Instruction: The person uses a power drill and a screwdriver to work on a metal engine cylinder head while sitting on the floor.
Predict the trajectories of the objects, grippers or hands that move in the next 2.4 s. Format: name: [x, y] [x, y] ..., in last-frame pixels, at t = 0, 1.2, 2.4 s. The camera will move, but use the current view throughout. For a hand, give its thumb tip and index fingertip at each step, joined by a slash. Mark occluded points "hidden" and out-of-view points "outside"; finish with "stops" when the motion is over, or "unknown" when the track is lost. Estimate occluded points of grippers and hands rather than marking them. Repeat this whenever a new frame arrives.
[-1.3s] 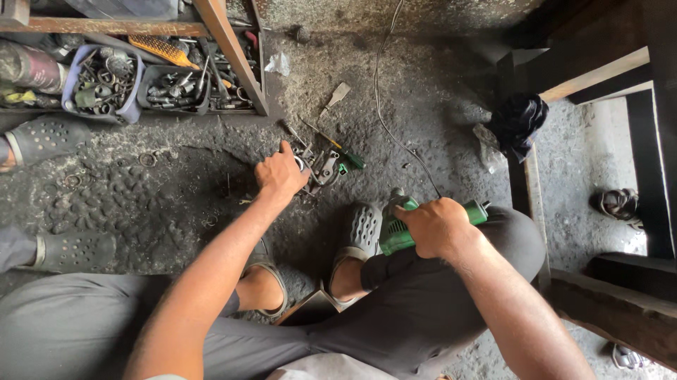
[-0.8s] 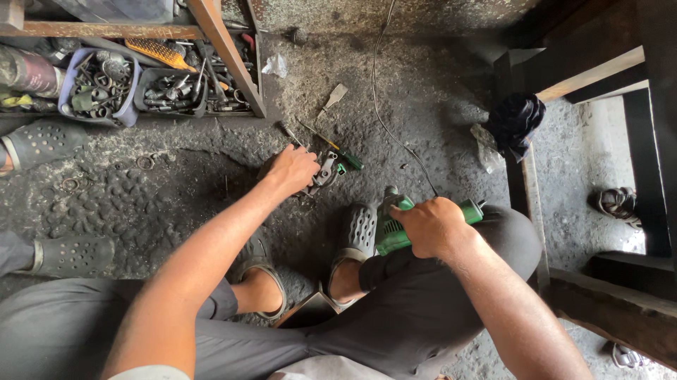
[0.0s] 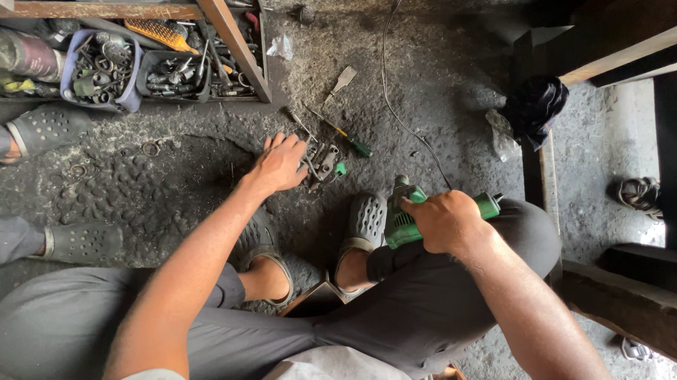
green power drill: [432, 218] [370, 220] [360, 207]
left hand: [303, 172]/[297, 158] [308, 143]/[277, 133] [307, 146]/[280, 139]
right hand: [438, 231]/[400, 198] [381, 261]/[389, 201] [399, 235]/[362, 176]

